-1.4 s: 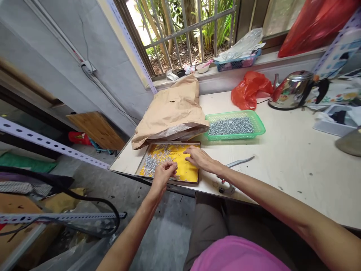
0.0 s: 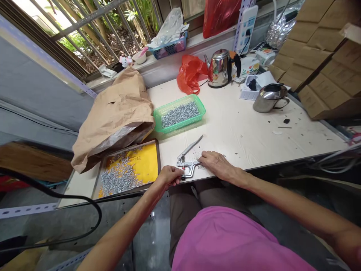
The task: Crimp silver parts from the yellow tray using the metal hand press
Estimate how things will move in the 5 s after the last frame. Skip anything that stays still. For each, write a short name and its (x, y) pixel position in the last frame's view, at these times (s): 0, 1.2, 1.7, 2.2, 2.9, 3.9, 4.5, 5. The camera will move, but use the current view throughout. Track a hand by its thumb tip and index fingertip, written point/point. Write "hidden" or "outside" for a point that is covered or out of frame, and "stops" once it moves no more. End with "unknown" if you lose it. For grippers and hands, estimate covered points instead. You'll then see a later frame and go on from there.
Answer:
metal hand press pliers: (188, 164) (190, 163) (198, 160) (195, 158) (184, 162) (188, 166) (187, 163) (192, 162)
left hand: (186, 171)/(183, 176) (186, 171)/(181, 180) (201, 170)/(195, 155) (200, 158)/(194, 157) (208, 169)/(207, 161) (151, 148)/(153, 152) (154, 146)/(155, 148) (186, 169)/(182, 172)
right hand: (204, 162)/(203, 165) (201, 164)/(199, 152) (204, 164)/(197, 155) (199, 157)/(200, 155) (199, 140)/(199, 142) (179, 117)/(176, 113) (198, 165)/(195, 165) (202, 159)/(198, 160)

